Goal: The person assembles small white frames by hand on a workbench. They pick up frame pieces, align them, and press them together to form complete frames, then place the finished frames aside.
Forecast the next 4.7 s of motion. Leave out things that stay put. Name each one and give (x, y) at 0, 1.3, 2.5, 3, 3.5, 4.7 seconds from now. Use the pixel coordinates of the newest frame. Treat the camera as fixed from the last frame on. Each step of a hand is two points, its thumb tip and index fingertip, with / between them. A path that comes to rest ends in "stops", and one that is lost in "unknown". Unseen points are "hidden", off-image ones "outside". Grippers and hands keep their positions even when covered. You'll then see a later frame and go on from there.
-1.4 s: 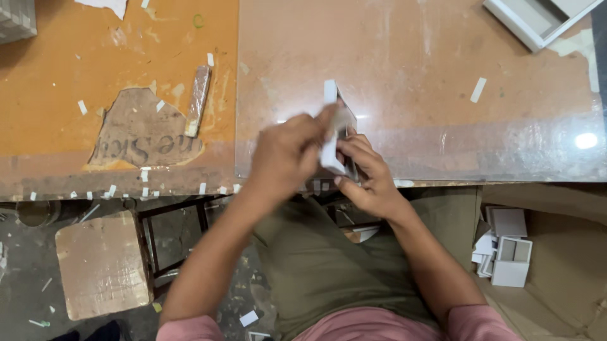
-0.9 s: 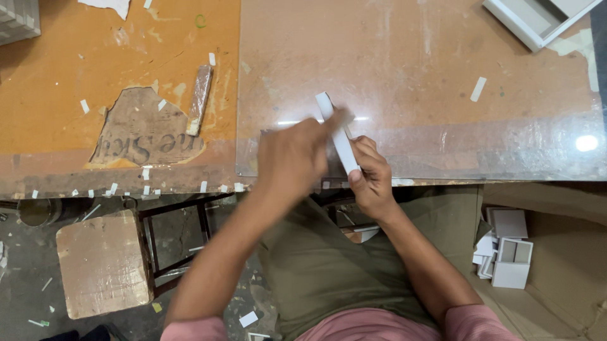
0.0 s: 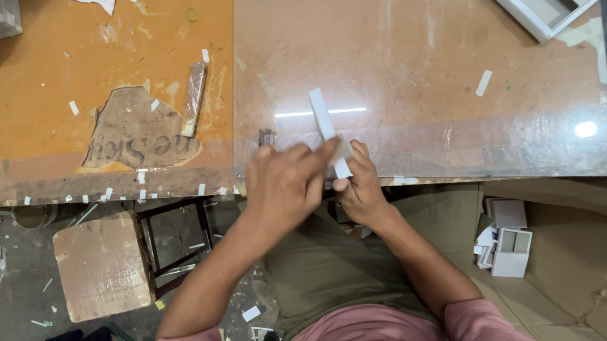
white box frame: (329, 131) (310, 154) (307, 158) (334, 164) (345, 168) (339, 139)
flat smoothing tool: (340, 150) (252, 118) (295, 144) (307, 142) (323, 119) (295, 153)
left hand: (317, 167)/(336, 141) (254, 128)/(244, 109) (294, 162)/(298, 154) (308, 155)/(298, 137) (322, 130)/(317, 108) (300, 157)/(307, 151)
right hand: (338, 188)/(328, 161) (329, 198)/(326, 148) (328, 198)/(320, 163) (343, 208)/(339, 157) (349, 213)/(341, 150) (327, 188)/(323, 145)

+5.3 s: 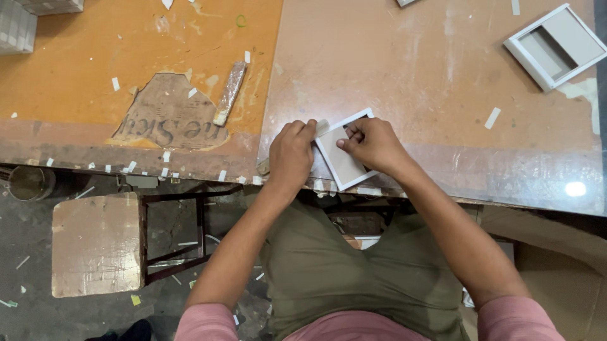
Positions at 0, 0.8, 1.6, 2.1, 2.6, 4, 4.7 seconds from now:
white box frame: (349, 149) (355, 123) (351, 156) (351, 139) (351, 141) (362, 139) (540, 240)
flat smoothing tool: (318, 130) (315, 162) (333, 113) (279, 98) (290, 141) (320, 178) (349, 137)
left hand: (308, 139)/(315, 124) (304, 173)/(308, 156) (327, 129)/(335, 107) (283, 114)/(277, 93) (314, 138)/(323, 126) (315, 191)/(321, 171) (345, 148)/(349, 130)
right hand: (339, 144)/(349, 139) (349, 149)/(354, 137) (387, 124)/(355, 156) (337, 167)/(332, 150) (327, 180)/(334, 164) (355, 170)/(369, 161) (503, 259)/(521, 260)

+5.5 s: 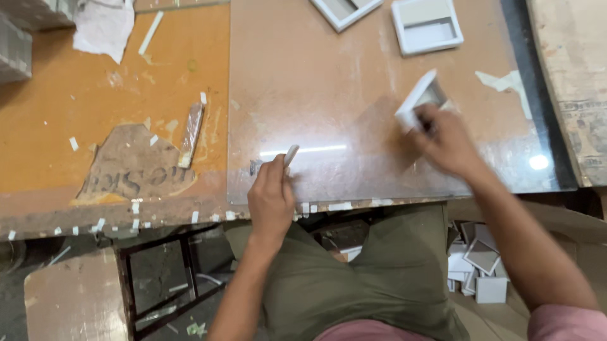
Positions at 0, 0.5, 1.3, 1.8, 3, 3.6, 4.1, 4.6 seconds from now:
white box frame: (422, 102) (330, 172) (296, 177) (302, 167) (307, 186) (308, 184) (336, 172) (330, 169)
flat smoothing tool: (289, 155) (333, 152) (326, 192) (239, 138) (312, 206) (320, 203) (278, 153) (297, 188)
left hand: (291, 168)/(287, 150) (319, 173)/(332, 142) (315, 205)/(324, 174) (244, 149)/(235, 127) (304, 216)/(308, 189) (300, 211)/(312, 190) (273, 163)/(274, 150) (299, 192)/(310, 182)
right hand: (409, 130)/(413, 120) (333, 154)/(319, 148) (320, 206)/(318, 197) (322, 208)/(314, 195) (305, 228)/(317, 214) (318, 227)/(317, 205) (327, 205)/(342, 192) (320, 203)/(336, 187)

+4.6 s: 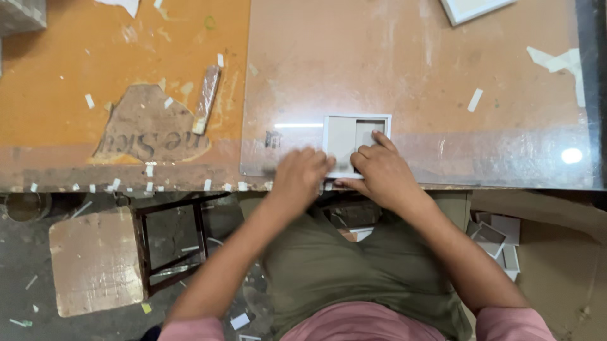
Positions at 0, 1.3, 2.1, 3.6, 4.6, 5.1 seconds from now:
white box frame: (358, 146) (358, 135) (357, 141) (366, 134) (342, 139) (348, 137)
flat smoothing tool: (318, 164) (316, 161) (309, 127) (305, 133) (314, 154) (330, 162)
left hand: (320, 168)/(332, 159) (313, 161)/(323, 147) (312, 129)/(316, 122) (324, 130)/(329, 119) (302, 165)/(310, 152) (319, 176)/(325, 156)
right hand: (340, 182)/(359, 167) (333, 172)/(335, 157) (331, 180)/(335, 165) (339, 174)/(341, 161) (344, 174)/(334, 150) (349, 156)/(335, 137)

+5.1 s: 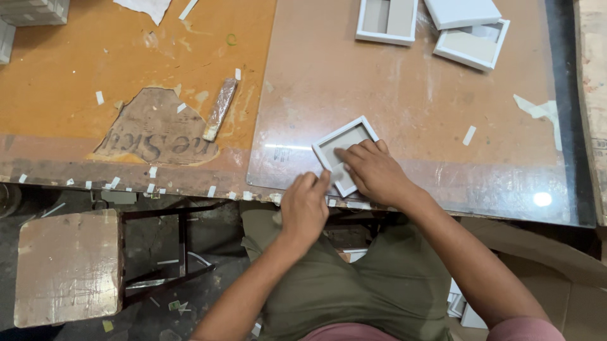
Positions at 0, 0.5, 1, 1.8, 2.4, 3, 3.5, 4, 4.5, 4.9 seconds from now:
white box frame: (349, 154) (350, 151) (357, 145) (358, 190) (364, 181) (369, 156) (372, 156) (364, 152) (363, 152) (373, 159)
flat smoothing tool: (332, 176) (304, 151) (327, 210) (327, 152) (391, 266) (332, 160) (333, 157) (326, 172) (331, 162) (324, 195)
left hand: (321, 190)/(328, 170) (314, 151)/(321, 136) (318, 218)/(321, 203) (325, 162)/(332, 136) (384, 273)/(405, 256) (320, 176)/(329, 154) (353, 157)/(361, 143) (362, 138)/(362, 124) (377, 190)/(388, 179) (320, 197)/(335, 188)
right hand: (349, 172)/(337, 153) (354, 164)/(343, 151) (337, 166)/(350, 144) (361, 164)/(341, 164) (369, 152)/(348, 158) (389, 156)/(420, 134) (377, 192)/(407, 125) (374, 194)/(403, 129) (377, 188)/(394, 137) (384, 193)/(397, 131)

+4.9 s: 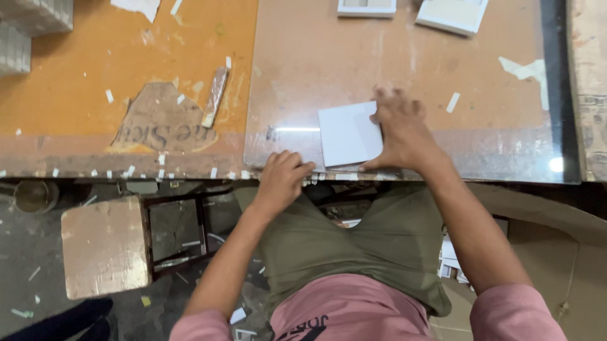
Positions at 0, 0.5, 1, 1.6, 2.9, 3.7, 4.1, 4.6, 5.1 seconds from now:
white box frame: (351, 134) (489, 204) hidden hidden hidden hidden hidden hidden hidden
white box frame: (451, 15) (451, 15) (423, 7) (366, 107) (335, 118) (328, 129) (331, 123) (331, 129) (310, 140)
flat smoothing tool: (305, 173) (285, 149) (269, 132) (282, 96) (332, 118) (330, 122) (344, 151) (320, 91) (339, 160)
left hand: (302, 176)/(315, 166) (281, 151)/(282, 143) (278, 133)/(275, 126) (279, 112)/(279, 91) (322, 130)/(331, 103) (321, 134)/(324, 116) (330, 158)/(343, 139) (316, 100)/(318, 80) (325, 170)/(338, 149)
right hand: (364, 167)/(372, 104) (502, 222)/(571, 166) (383, 38)/(416, 12) (366, 148)/(365, 117) (335, 162)/(332, 136) (328, 172)/(329, 141) (342, 169)/(335, 150) (342, 168)/(335, 147) (316, 176)/(316, 151)

